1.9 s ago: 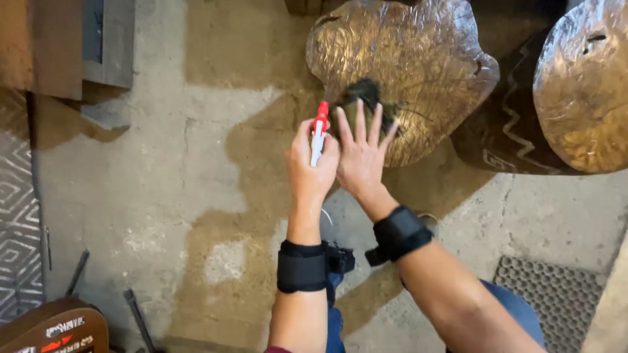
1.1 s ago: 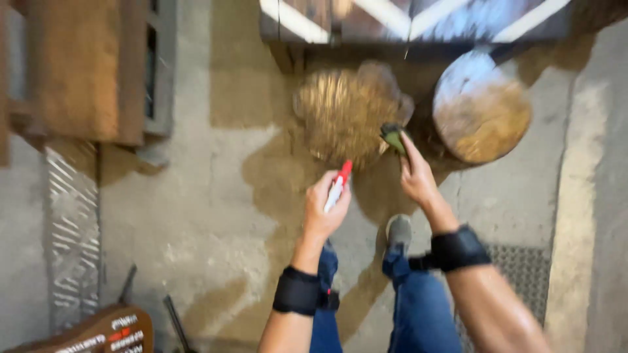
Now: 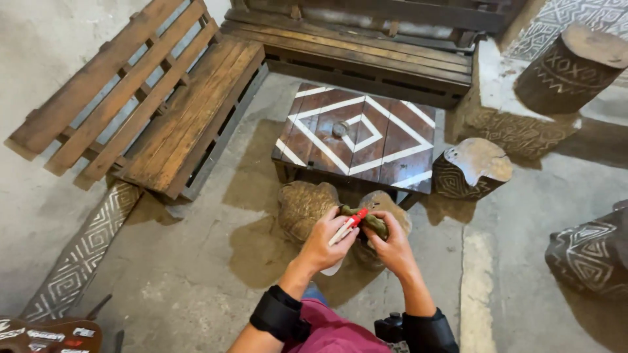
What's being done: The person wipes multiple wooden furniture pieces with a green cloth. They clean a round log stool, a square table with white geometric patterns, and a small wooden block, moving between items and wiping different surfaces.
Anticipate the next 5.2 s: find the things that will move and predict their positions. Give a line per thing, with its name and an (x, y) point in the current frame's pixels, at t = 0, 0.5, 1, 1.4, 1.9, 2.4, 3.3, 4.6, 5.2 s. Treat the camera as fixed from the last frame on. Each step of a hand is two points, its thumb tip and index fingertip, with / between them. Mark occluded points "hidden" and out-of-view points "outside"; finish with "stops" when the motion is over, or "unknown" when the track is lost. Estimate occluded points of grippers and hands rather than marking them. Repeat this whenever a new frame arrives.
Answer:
white spray bottle with red nozzle: (345, 229) (394, 200) (446, 203) (515, 204) (573, 240) (608, 235) outside outside outside
green cloth: (369, 223) (407, 186) (476, 179) (572, 203) (606, 225) outside outside outside outside
left hand: (356, 232)/(354, 225) (398, 207)/(400, 194) (450, 210)/(456, 196) (528, 203)/(522, 196) (586, 239)/(579, 231) (622, 234)/(612, 224) outside outside outside
right hand: (368, 229)/(370, 214) (430, 191)/(406, 193) (491, 178)/(491, 162) (590, 199)/(583, 187) (626, 223)/(609, 206) outside outside outside outside

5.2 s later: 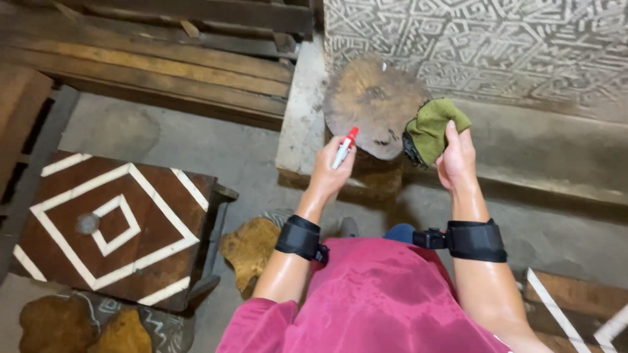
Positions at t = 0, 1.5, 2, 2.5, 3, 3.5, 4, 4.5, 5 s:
white spray bottle with red nozzle: (344, 149) (371, 101) (365, 98) (356, 83) (355, 88) (338, 87) (341, 82) (335, 93) (329, 113)
green cloth: (433, 130) (413, 65) (414, 40) (376, 76) (372, 64) (366, 76) (386, 68) (380, 71) (379, 71)
left hand: (354, 148)/(350, 145) (377, 104)/(372, 105) (376, 102)/(366, 101) (368, 77)/(358, 73) (363, 83)/(353, 77) (348, 84)/(344, 76) (349, 80)/(346, 73) (344, 98)/(337, 96) (338, 119)/(329, 114)
right hand: (452, 123)/(447, 108) (419, 52)/(409, 49) (418, 39)/(413, 32) (368, 109)/(356, 92) (363, 87)/(352, 71) (367, 101)/(351, 89) (382, 82)/(375, 74) (368, 86)/(365, 72) (363, 89)/(360, 76)

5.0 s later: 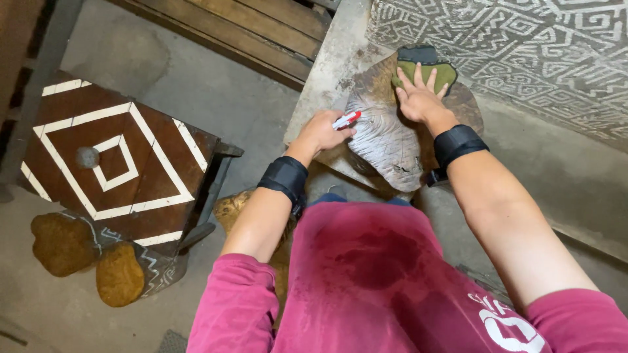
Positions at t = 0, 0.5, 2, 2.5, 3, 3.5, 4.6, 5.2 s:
white spray bottle with red nozzle: (345, 121) (350, 136) (324, 140) (338, 149) (377, 157) (414, 148) (372, 183) (378, 188)
green cloth: (425, 72) (386, 71) (382, 92) (364, 121) (420, 119) (445, 87) (412, 145) (394, 160)
left hand: (354, 133)/(345, 120) (360, 147)/(347, 136) (336, 145)/(331, 139) (347, 155)/(344, 147) (387, 164)/(385, 151) (424, 155)/(418, 147) (380, 189)/(375, 180) (386, 193)/(381, 186)
right hand: (398, 91)/(399, 70) (371, 103)/(362, 82) (360, 120)/(358, 95) (360, 162)/(349, 148) (411, 149)/(404, 126) (435, 115)/(425, 95) (390, 178)/(387, 153) (399, 199)/(390, 183)

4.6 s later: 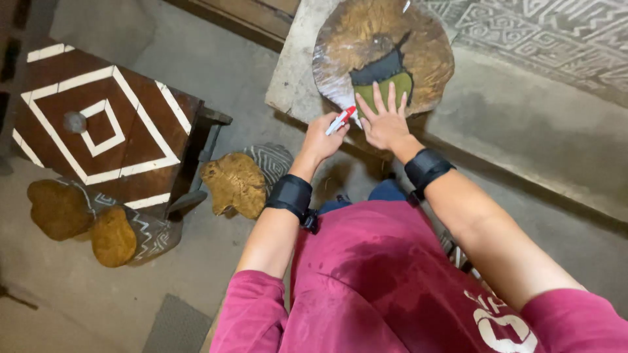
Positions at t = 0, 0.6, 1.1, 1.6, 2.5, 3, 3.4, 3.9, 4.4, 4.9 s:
white spray bottle with red nozzle: (339, 122) (345, 126) (362, 113) (335, 128) (310, 156) (310, 162) (280, 184) (205, 232) (197, 297) (191, 345)
green cloth: (382, 84) (363, 99) (419, 71) (382, 99) (354, 136) (376, 138) (355, 157) (283, 219) (275, 273) (262, 328)
left hand: (348, 127)/(343, 119) (353, 131)/(349, 125) (370, 119)/(366, 112) (345, 132)/(340, 125) (321, 162)/(319, 150) (325, 166)/(325, 156) (294, 191)/(296, 178) (215, 238)/(215, 226) (205, 302)/(208, 293) (201, 352)/(206, 342)
right hand: (361, 120)/(357, 94) (369, 139)/(360, 124) (411, 101)/(416, 77) (371, 131)/(365, 105) (358, 138)/(362, 116) (380, 150)/(383, 121) (363, 179)/(361, 146) (291, 237)/(284, 208) (282, 288)/(273, 263) (269, 340)/(265, 320)

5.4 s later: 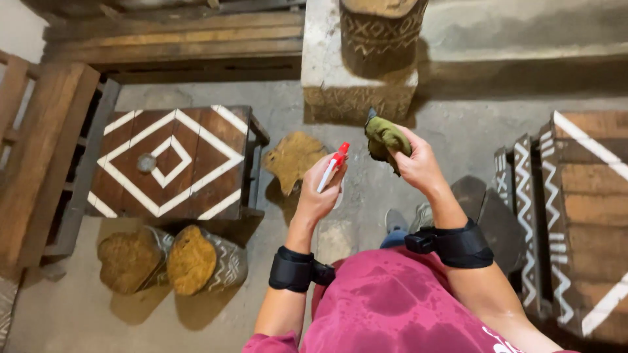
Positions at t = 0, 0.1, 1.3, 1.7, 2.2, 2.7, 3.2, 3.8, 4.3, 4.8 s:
white spray bottle with red nozzle: (332, 169) (316, 199) outside outside outside outside outside outside outside outside
green cloth: (386, 140) (370, 173) (433, 333) outside outside outside outside outside outside outside
left hand: (345, 171)/(343, 160) (328, 200)/(330, 189) outside outside outside outside outside outside outside outside
right hand: (390, 152)/(380, 127) (376, 177)/(368, 155) (443, 342)/(428, 319) outside outside outside outside outside outside outside

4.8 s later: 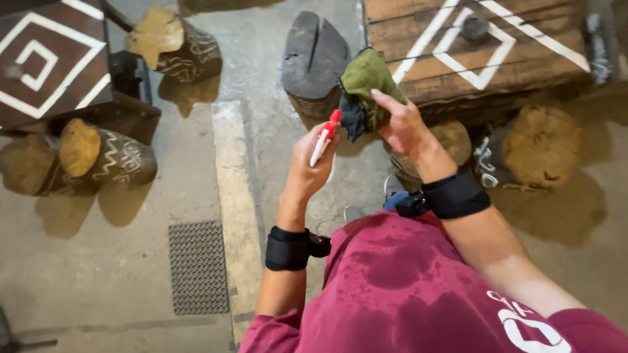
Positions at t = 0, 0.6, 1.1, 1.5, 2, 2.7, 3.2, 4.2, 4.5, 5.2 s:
white spray bottle with red nozzle: (325, 140) (369, 113) (392, 91) (378, 88) (401, 87) (402, 85) (382, 93) (382, 96) (384, 98) (399, 102)
green cloth: (369, 90) (446, 52) (450, 36) (431, 56) (438, 76) (455, 55) (398, 61) (385, 65) (429, 54) (446, 58)
left hand: (337, 139)/(335, 127) (382, 109)/(379, 99) (403, 87)/(399, 77) (388, 83)/(384, 78) (407, 85)/(403, 84) (413, 80)/(405, 82) (388, 87)/(384, 85) (388, 90)/(384, 89) (391, 92)/(387, 92) (406, 96)/(401, 95)
right hand: (375, 92)/(361, 82) (460, 52)/(442, 41) (461, 36)/(446, 25) (443, 59)/(435, 53) (445, 82)/(441, 74) (449, 65)/(456, 54) (383, 79)/(382, 62) (381, 85)/(376, 68) (415, 68)/(420, 56) (430, 73)/(437, 59)

